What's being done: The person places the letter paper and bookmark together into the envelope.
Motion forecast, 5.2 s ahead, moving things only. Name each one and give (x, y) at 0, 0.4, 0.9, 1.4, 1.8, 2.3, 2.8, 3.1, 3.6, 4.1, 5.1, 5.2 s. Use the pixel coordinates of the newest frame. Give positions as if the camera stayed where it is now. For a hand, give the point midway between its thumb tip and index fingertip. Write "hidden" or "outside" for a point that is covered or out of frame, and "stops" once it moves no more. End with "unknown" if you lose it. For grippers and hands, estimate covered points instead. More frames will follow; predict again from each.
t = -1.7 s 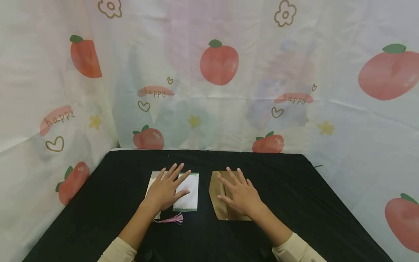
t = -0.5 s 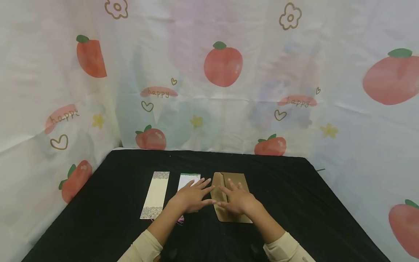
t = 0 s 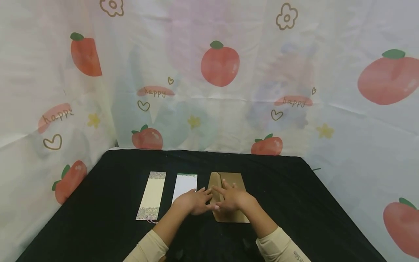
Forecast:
left hand: (223, 201) (222, 198) (223, 203) (224, 206) (223, 206) (222, 207) (221, 207) (221, 206) (218, 205) (217, 204) (205, 193) (204, 192)

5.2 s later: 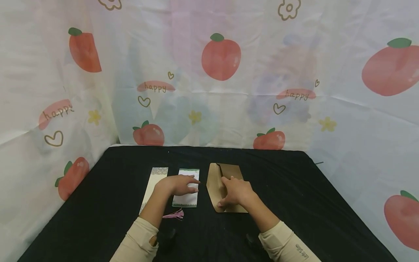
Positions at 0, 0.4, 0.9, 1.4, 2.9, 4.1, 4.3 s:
left hand: (206, 188) (202, 186) (198, 183) (191, 178) (197, 182) stops

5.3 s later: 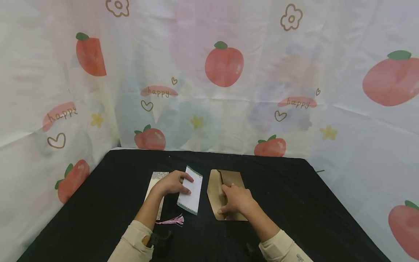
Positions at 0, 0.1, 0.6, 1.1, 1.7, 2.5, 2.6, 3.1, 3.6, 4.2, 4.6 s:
white letter paper with green border: (192, 191) (192, 190) (193, 189) (195, 185) (200, 183) (207, 185) (207, 185) (209, 187) stops
left hand: (199, 187) (200, 186) (201, 185) (203, 182) (207, 179) (212, 181) (212, 182) (214, 183) stops

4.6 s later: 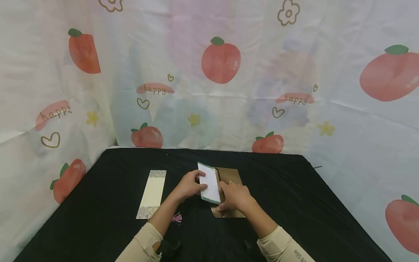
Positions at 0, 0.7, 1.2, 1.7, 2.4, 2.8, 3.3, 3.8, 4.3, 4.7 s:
white letter paper with green border: (209, 183) (212, 185) (213, 186) (214, 187) (216, 186) (216, 187) (217, 187) stops
left hand: (214, 181) (215, 183) (215, 183) (217, 183) (220, 185) (223, 188) (223, 189) (227, 190) (230, 192) (230, 192)

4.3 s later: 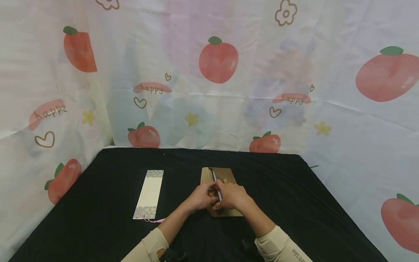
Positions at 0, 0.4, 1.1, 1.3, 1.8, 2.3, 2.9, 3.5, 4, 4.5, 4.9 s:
left hand: (227, 192) (227, 192) (223, 188) (220, 187) (214, 185) (207, 184) (199, 183) (189, 179) (183, 179) (173, 176) (165, 177)

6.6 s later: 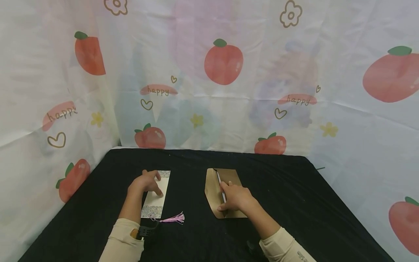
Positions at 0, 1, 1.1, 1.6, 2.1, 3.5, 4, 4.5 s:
cream bookmark with pink tassel: (156, 194) (158, 192) (158, 192) (165, 186) (171, 181) (182, 181) (188, 182) (189, 183)
left hand: (169, 188) (168, 187) (168, 187) (174, 181) (179, 175) (189, 174) (194, 175) (195, 176)

